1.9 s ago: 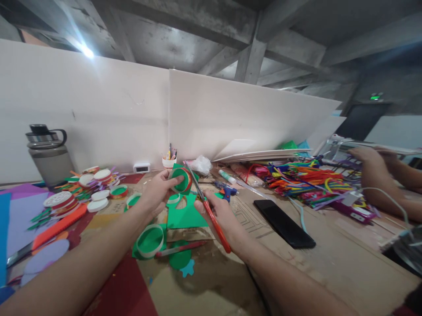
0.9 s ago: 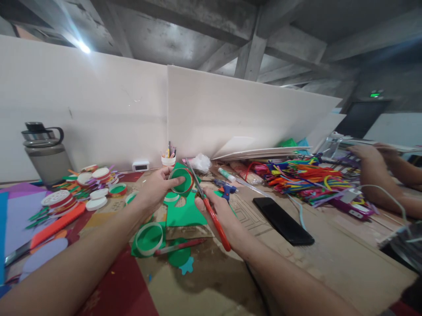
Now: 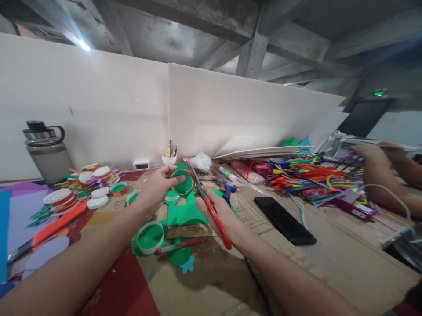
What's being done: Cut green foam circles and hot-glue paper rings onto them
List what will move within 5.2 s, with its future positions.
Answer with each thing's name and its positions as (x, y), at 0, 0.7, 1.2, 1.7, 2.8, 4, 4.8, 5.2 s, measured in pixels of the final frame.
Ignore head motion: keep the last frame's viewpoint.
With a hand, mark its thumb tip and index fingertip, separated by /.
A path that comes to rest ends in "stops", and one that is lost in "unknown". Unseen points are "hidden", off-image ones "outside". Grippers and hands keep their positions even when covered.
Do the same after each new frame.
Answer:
right hand: (195, 198)/(194, 197) (195, 200)/(200, 205) (195, 199)/(196, 200) (196, 200)/(197, 203) (194, 201)/(200, 206) (196, 199)/(198, 202) (194, 201)/(203, 208) (195, 200)/(195, 201)

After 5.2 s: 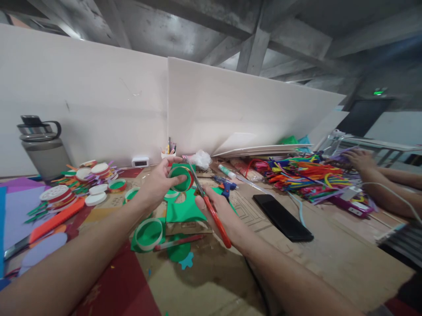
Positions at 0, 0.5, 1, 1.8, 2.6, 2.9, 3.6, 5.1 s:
left hand: (189, 176)/(184, 160) (187, 176)/(182, 155) (185, 176)/(179, 156) (191, 175)/(186, 171) (189, 178)/(186, 172) (185, 177)/(181, 168) (192, 174)/(187, 169) (190, 177)/(186, 168)
right hand: (194, 197)/(194, 198) (194, 198)/(196, 202) (194, 198)/(201, 206) (197, 197)/(195, 194) (197, 196)/(198, 200) (195, 198)/(199, 203) (196, 196)/(201, 202) (197, 197)/(203, 204)

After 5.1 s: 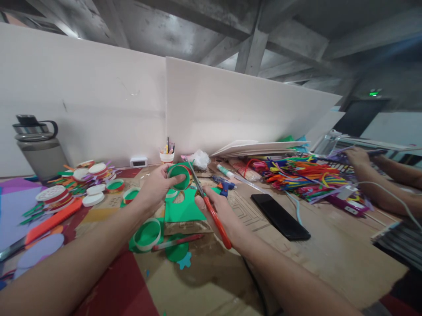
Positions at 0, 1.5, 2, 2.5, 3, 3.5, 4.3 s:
curved green foam scrap: (191, 162) (193, 161) (194, 161) (193, 161) (194, 161) (193, 162) (200, 163)

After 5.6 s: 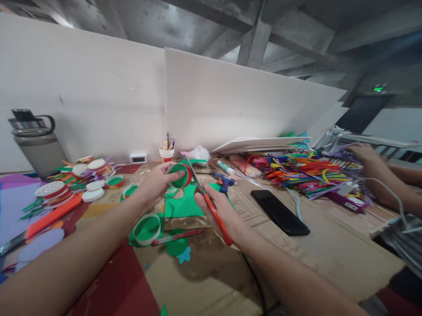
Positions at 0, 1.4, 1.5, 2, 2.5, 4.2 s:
right hand: (194, 194)/(198, 200) (193, 196)/(200, 203) (193, 196)/(198, 202) (194, 195)/(192, 192) (194, 194)/(199, 201) (192, 200)/(198, 203)

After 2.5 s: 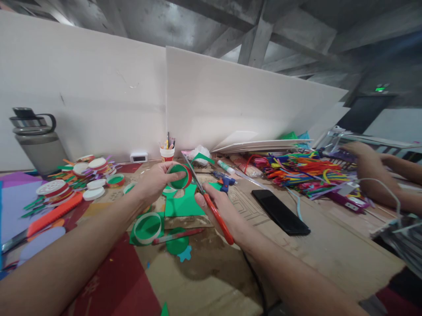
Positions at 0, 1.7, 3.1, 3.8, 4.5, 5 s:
red paper ring with green foam base: (178, 176) hidden (162, 172) (147, 176) (141, 173) (138, 168)
scissors with red and yellow handles: (207, 198) (207, 199) (208, 199) (200, 215) (196, 248) (185, 264)
curved green foam scrap: (202, 157) hidden hidden (186, 197) stops
right hand: (195, 193)/(200, 200) (193, 199)/(199, 202) (196, 197)/(203, 201) (195, 226)/(192, 207) (202, 272)/(182, 243) (198, 280)/(175, 255)

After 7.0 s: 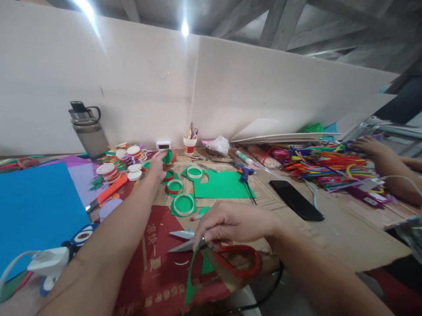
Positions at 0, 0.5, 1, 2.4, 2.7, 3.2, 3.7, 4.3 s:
red paper ring with green foam base: (168, 157) (176, 156) (202, 169) (213, 182) stops
curved green foam scrap: (193, 268) (216, 291) (216, 291) (216, 291) (216, 291) (216, 291) (216, 291) hidden
left hand: (169, 150)/(168, 150) (176, 150)/(176, 148) (198, 168)/(207, 165) (208, 180)/(202, 181) (207, 176)/(199, 178) (202, 167)/(196, 169) (208, 172)/(203, 174) (204, 172)/(199, 174)
right hand: (203, 241)/(193, 253) (232, 311)/(184, 278) (218, 170)/(215, 169) (211, 192)/(209, 175) (211, 192)/(209, 174) (212, 188)/(211, 173) (212, 189)/(210, 175) (212, 190)/(210, 177)

